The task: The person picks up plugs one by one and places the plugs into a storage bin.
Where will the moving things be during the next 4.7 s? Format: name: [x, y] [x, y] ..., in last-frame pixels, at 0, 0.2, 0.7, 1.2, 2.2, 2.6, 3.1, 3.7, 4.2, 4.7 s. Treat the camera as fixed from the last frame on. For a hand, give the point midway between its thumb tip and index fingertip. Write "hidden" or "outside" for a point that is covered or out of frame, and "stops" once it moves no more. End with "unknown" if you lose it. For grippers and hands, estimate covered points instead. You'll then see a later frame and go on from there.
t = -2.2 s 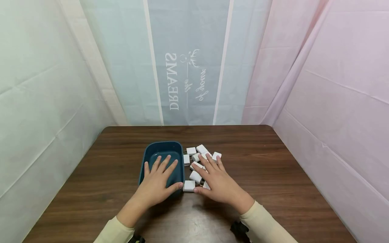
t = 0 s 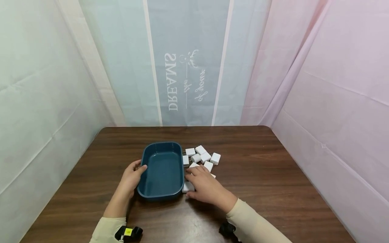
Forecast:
white charger plug: [188, 187] [188, 187] [187, 188] [187, 188] [191, 187] [184, 182] [170, 180] [160, 183] [155, 185] [154, 187]
right hand: [188, 188] [187, 188] [189, 191] [189, 191] [192, 190] [184, 185] [170, 182] [160, 185] [155, 187] [155, 189]

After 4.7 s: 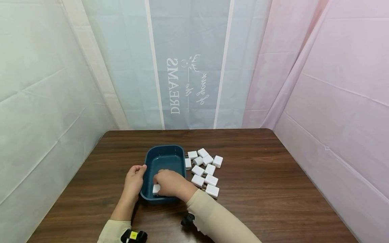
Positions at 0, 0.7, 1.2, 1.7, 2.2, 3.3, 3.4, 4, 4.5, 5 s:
right hand: [158, 192] [156, 195] [156, 195] [156, 195] [156, 194] [163, 183] [164, 181] [172, 172] [177, 166] [185, 161]

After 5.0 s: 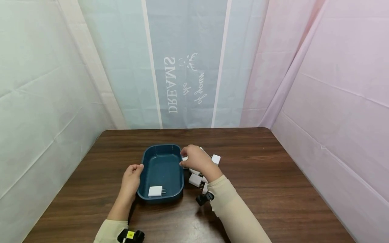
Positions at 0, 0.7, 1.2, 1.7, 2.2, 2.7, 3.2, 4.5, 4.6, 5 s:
small white charger plug: [196, 160] [196, 160] [196, 160] [194, 160] [194, 161] [193, 160] [194, 157] [184, 159] [184, 160] [179, 163]
right hand: [182, 160] [191, 158] [195, 161] [196, 160] [196, 161] [196, 162] [196, 160] [187, 160] [186, 161] [181, 163]

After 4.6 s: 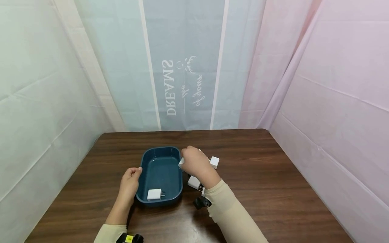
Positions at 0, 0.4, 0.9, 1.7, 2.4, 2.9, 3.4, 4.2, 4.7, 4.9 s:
small white charger plug: [182, 163] [178, 166] [172, 171] [169, 184] [169, 189] [169, 192] stops
right hand: [185, 163] [180, 166] [173, 172] [173, 185] [174, 190] [174, 192] stops

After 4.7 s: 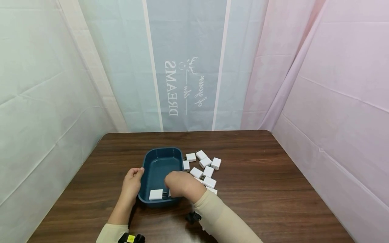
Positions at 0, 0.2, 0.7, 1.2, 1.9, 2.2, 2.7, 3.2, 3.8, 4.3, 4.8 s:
right hand: [176, 194] [175, 194] [171, 187] [175, 177] [184, 170] [187, 169] [194, 173] stops

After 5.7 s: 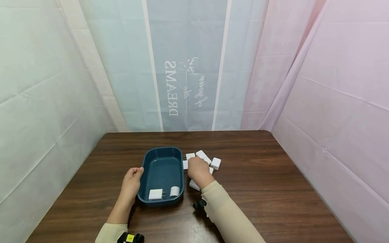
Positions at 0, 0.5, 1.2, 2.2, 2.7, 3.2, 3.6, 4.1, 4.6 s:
white charger plug: hidden hidden hidden [182, 164] [177, 167] [170, 174] [169, 176] [166, 177] [166, 181]
right hand: [194, 171] [194, 172] [193, 168] [186, 164] [181, 167] [173, 173] [172, 176] [168, 177] [168, 179]

